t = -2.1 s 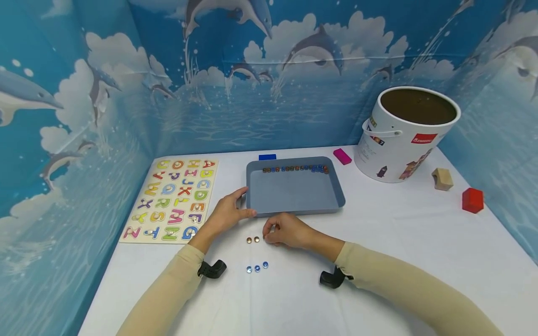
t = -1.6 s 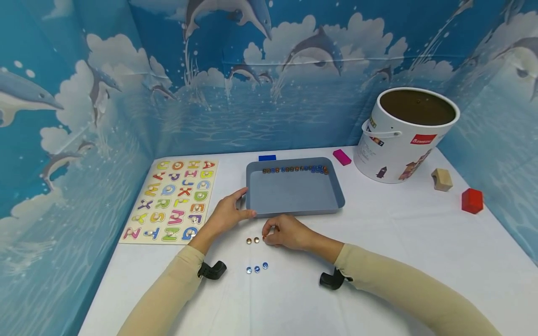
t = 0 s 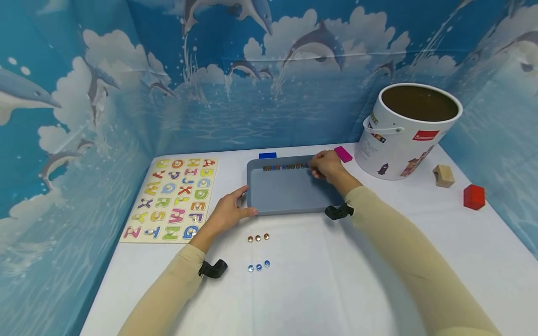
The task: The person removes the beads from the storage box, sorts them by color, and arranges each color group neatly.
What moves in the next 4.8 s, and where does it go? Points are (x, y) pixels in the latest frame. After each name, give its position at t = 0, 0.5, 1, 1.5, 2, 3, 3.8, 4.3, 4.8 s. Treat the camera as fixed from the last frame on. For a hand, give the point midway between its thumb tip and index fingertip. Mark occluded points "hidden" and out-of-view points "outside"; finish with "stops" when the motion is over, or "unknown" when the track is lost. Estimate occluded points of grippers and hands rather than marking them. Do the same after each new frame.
blue glass bead: hidden hidden hidden (305, 167) (301, 177) (275, 261) hidden hidden (277, 263)
right hand: (319, 162) (320, 168) (319, 172) (315, 160) (309, 180) (284, 263) (277, 263) (276, 267) (292, 214)

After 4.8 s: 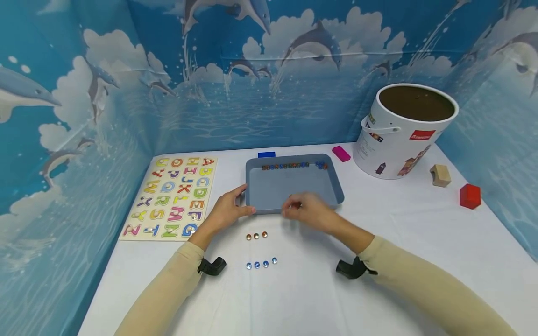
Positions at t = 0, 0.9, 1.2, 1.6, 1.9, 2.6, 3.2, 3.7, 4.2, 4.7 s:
right hand: (291, 212) (317, 167) (318, 168) (319, 168) (317, 169) (310, 161) (284, 231) (282, 230) (273, 181) (263, 187)

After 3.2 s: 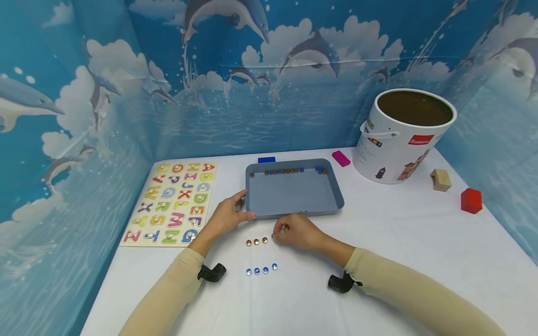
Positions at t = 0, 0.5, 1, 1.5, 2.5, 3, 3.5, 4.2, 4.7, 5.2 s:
amber glass bead: (252, 175) (252, 175) (252, 175) (252, 175) (259, 191) (279, 235) stops
right hand: (282, 237) (281, 236) (272, 186) (263, 193) (268, 193) (288, 237) (287, 238) (277, 170) (272, 170) (275, 176)

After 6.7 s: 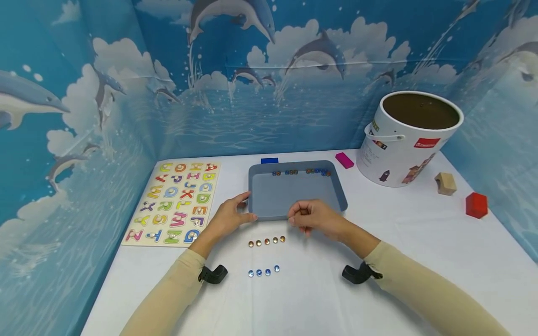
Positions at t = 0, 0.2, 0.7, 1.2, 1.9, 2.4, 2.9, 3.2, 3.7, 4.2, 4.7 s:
amber glass bead: (290, 221) (293, 233) (292, 237) stops
blue glass bead: (274, 174) (274, 174) (274, 174) (274, 174) (274, 174) (274, 174) (274, 173) (274, 173) (273, 172) (297, 198) (292, 254)
right hand: (298, 219) (301, 234) (299, 241) (298, 241) (298, 220) (293, 158) (282, 172) (282, 176) (280, 173) (305, 198) (301, 256)

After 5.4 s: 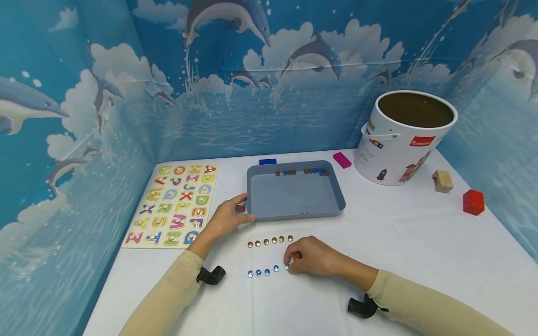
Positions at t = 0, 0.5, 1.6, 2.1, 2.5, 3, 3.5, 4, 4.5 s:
amber glass bead: (277, 174) (277, 174) hidden hidden (278, 167) (305, 203) (300, 236) stops
right hand: (296, 268) (296, 269) (282, 171) (286, 178) (285, 163) (312, 202) (308, 236) stops

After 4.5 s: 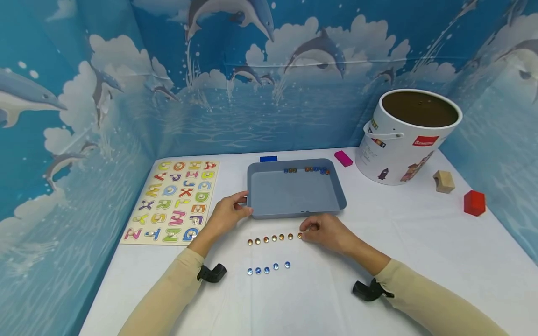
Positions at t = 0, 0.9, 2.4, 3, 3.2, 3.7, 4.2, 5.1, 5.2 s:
blue glass bead: (286, 171) (286, 171) (297, 222) (297, 262) stops
right hand: (311, 233) (296, 165) (304, 222) (305, 264) (306, 265) (307, 260) (309, 165) (298, 173) (297, 174)

